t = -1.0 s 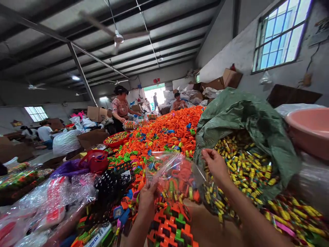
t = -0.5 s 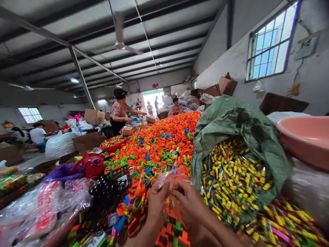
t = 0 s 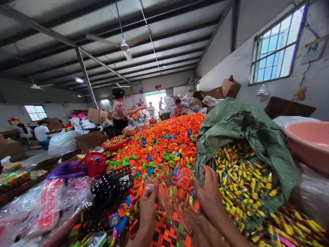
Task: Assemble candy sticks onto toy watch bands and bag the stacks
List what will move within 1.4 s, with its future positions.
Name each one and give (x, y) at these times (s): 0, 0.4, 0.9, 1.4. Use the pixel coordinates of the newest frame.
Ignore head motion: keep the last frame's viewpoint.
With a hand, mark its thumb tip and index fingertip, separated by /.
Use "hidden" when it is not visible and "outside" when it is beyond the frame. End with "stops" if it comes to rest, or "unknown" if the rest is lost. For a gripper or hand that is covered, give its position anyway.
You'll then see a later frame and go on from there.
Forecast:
left hand: (158, 183)/(155, 197) (170, 191)/(167, 199) (158, 191)/(165, 181) (161, 188)/(166, 188)
right hand: (193, 177)/(194, 171) (174, 193)/(177, 201) (171, 193)/(172, 197) (184, 193)/(176, 190)

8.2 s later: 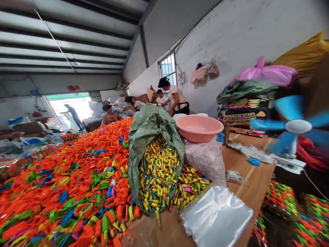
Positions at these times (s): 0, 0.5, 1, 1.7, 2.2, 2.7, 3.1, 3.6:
clear plastic bag: (138, 237) (138, 237) outside (127, 205) (135, 201) (129, 201) (124, 204) (124, 205)
stack of colorful candy toy watches on a black tray: hidden hidden outside (116, 211) (129, 200) (123, 198) (119, 199) (119, 201)

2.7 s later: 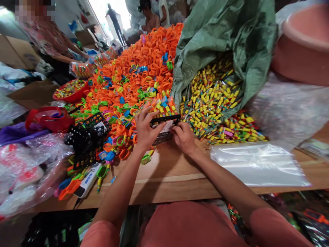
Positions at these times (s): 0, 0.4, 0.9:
right hand: (174, 131)/(171, 129) (172, 134)/(167, 136) (163, 143)/(161, 142)

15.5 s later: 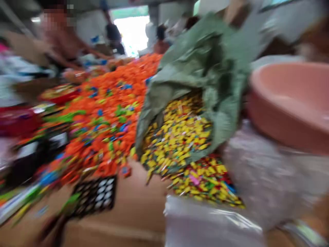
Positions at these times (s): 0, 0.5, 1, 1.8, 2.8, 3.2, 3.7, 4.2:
black perforated plastic tray: hidden (75, 209) (79, 202) (92, 205) (91, 218) (91, 221) (93, 215) (94, 217)
green toy watch with candy stick: hidden (59, 208) (69, 198) (62, 216) (56, 221) stops
green toy watch with candy stick: hidden hidden hidden hidden (110, 154) (74, 197) (62, 210) (65, 209)

